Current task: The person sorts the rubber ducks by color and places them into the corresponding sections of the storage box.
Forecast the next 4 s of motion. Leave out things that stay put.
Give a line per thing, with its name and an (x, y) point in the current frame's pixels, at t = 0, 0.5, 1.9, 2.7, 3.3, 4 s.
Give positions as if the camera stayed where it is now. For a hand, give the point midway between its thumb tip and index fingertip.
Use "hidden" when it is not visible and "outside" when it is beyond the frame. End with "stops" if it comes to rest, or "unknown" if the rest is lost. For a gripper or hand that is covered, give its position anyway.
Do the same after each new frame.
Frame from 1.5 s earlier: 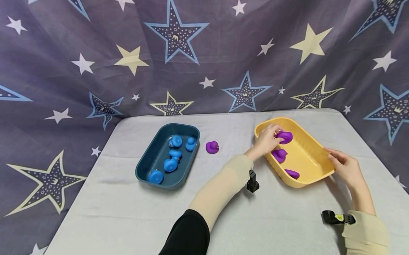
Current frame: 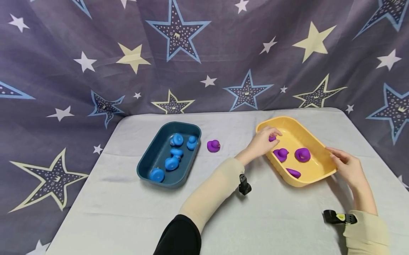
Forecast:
left hand: (276, 138) (269, 140) (231, 141) (219, 141) (215, 143) (214, 144)

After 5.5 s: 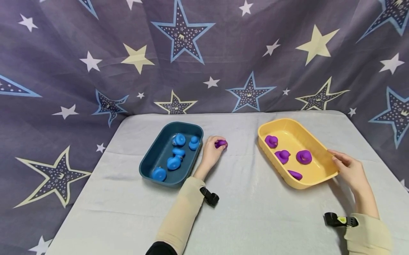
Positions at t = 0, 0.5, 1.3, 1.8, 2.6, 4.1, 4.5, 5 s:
purple rubber duck: (220, 144) (229, 142) (245, 139) (256, 136) (273, 136) (283, 137) (284, 139) (294, 140)
left hand: (221, 142) (229, 141) (244, 137) (255, 135) (271, 135) (280, 134) (282, 136) (278, 137)

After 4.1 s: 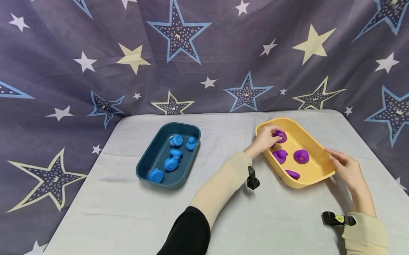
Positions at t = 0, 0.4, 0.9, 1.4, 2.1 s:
purple rubber duck: (280, 137) (281, 139) (291, 140) stops
left hand: (278, 134) (279, 135) (275, 137) (271, 141) (257, 143)

